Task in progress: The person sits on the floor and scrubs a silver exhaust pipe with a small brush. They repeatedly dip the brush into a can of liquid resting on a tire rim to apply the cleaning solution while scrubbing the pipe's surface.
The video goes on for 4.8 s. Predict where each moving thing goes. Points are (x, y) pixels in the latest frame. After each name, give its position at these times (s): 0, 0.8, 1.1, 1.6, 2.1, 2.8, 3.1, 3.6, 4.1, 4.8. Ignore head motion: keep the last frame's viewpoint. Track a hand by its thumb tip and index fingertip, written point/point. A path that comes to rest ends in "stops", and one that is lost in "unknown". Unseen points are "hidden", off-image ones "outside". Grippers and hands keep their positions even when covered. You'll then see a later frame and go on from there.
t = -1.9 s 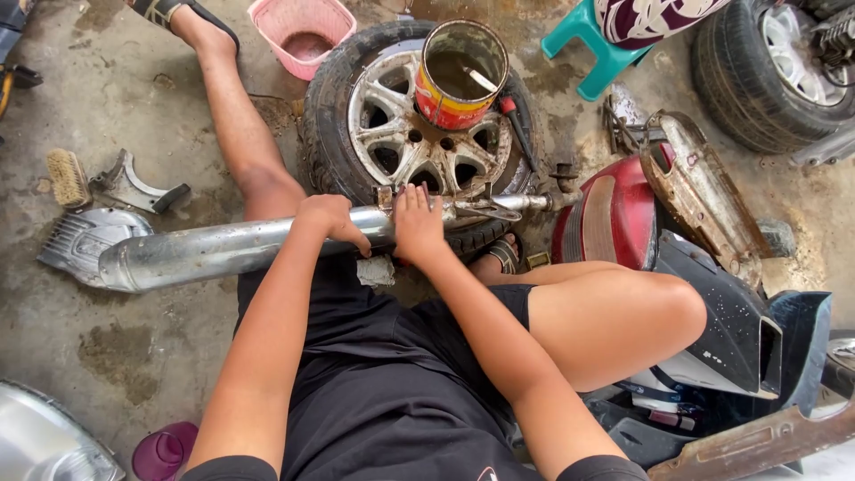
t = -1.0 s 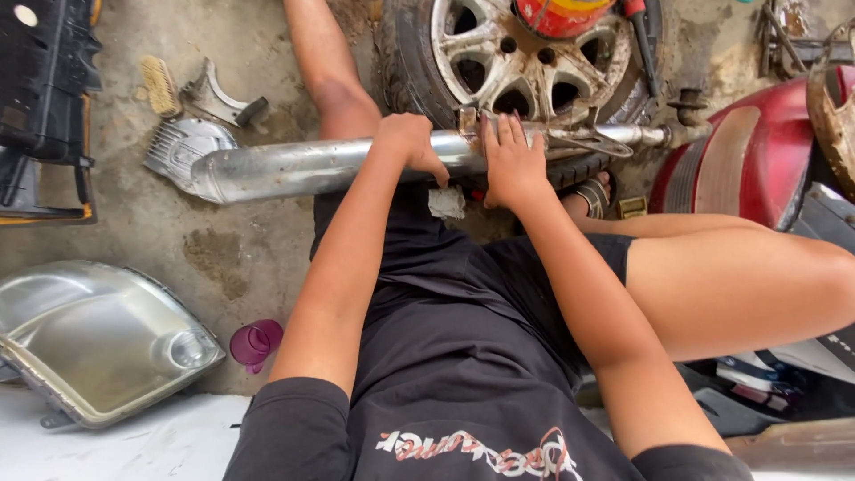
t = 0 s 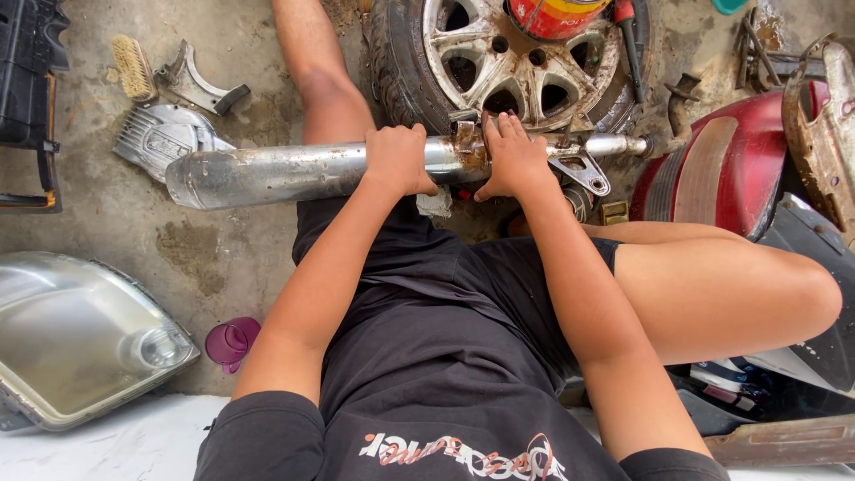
left hand: (427, 184)/(414, 147) (434, 184)/(412, 152) (431, 180)/(411, 156) (436, 185)/(411, 153) (437, 184)/(413, 150) (434, 181)/(411, 160) (431, 177)/(412, 159) (425, 174)/(410, 168) (431, 184)/(412, 161) (440, 186)/(413, 155)
right hand: (473, 201)/(488, 121) (468, 206)/(477, 131) (464, 198)/(477, 127) (460, 199)/(474, 128) (477, 194)/(474, 130) (505, 195)/(482, 124) (506, 184)/(481, 132) (496, 172)/(476, 126) (493, 163)/(476, 135) (487, 149)/(474, 132)

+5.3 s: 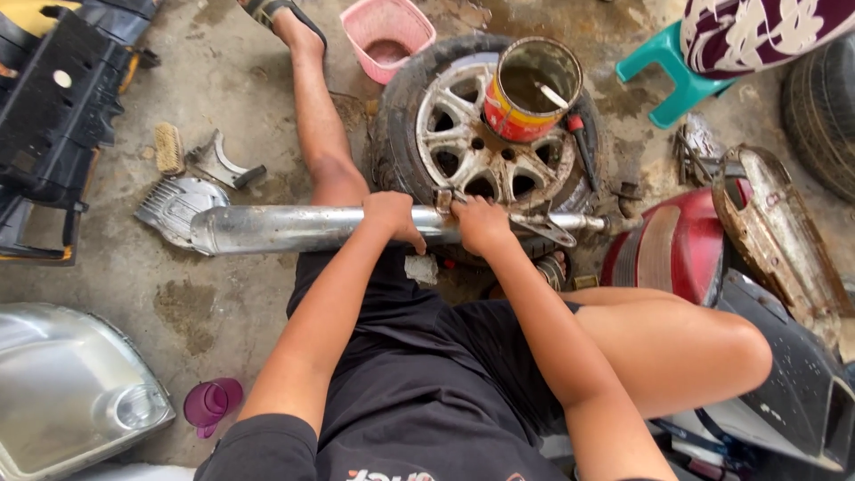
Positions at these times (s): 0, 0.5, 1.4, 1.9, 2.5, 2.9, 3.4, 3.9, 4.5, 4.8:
right hand: (470, 225)/(456, 211) (467, 223)/(454, 208) (466, 227)/(456, 201) (463, 231)/(461, 203) (470, 238)/(469, 208) (467, 234)/(460, 204) (483, 237)/(461, 203) (468, 240)/(461, 208) (474, 235)/(462, 204) (485, 240)/(476, 201)

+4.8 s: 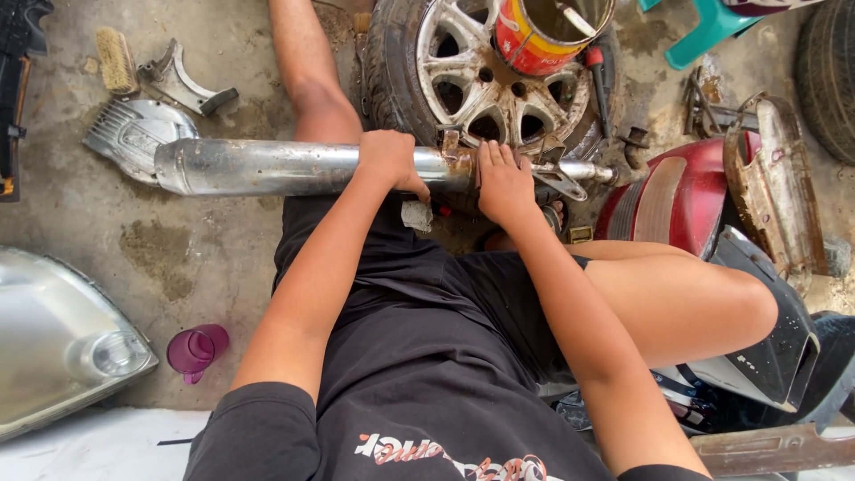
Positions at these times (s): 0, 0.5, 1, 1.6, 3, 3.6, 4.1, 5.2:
left hand: (420, 184)/(401, 175) (424, 190)/(405, 160) (423, 188)/(406, 159) (430, 198)/(402, 158) stops
right hand: (491, 188)/(484, 145) (479, 186)/(476, 146) (474, 190)/(472, 147) (477, 171)/(483, 138) (467, 179)/(473, 140) (462, 199)/(470, 146) (458, 193)/(464, 153) (475, 174)/(485, 135)

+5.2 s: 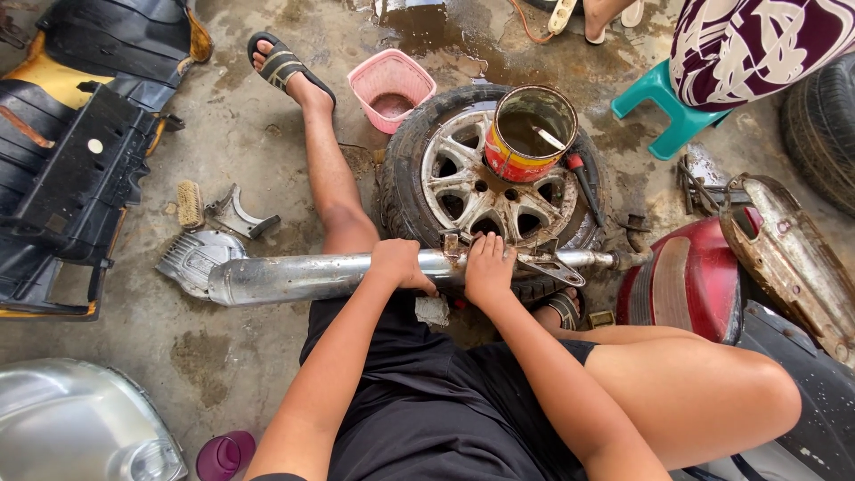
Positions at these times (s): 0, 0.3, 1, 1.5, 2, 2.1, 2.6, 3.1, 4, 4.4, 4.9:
right hand: (479, 270)/(484, 236) (474, 275)/(479, 238) (468, 272)/(471, 245) (477, 262)/(480, 237) (464, 284)/(464, 248) (473, 273)/(470, 239) (461, 281)/(462, 251) (468, 276)/(469, 242) (459, 284)/(461, 251) (467, 272)/(469, 242) (466, 278)/(467, 242)

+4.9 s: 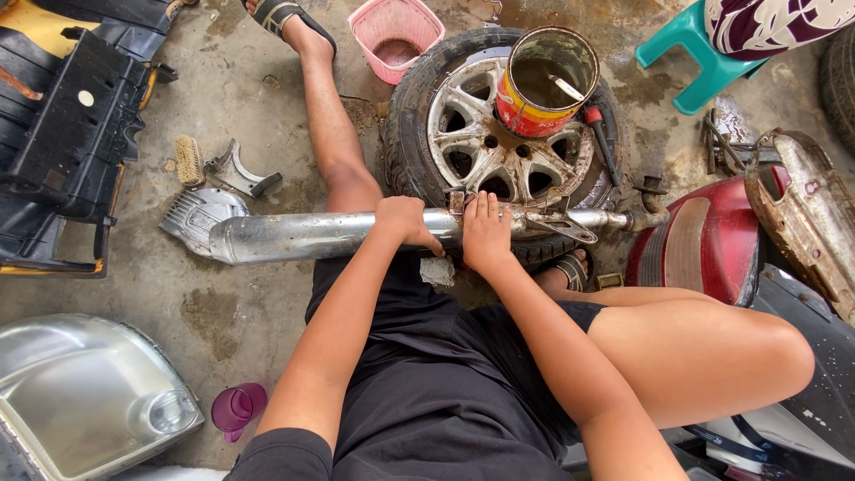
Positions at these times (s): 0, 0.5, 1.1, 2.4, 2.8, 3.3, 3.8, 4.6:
right hand: (473, 238)/(475, 200) (474, 250)/(474, 208) (477, 239)/(475, 197) (473, 254)/(472, 205) (474, 251)/(474, 202) (471, 262)/(472, 209) (470, 258)/(471, 205) (469, 253)/(471, 201)

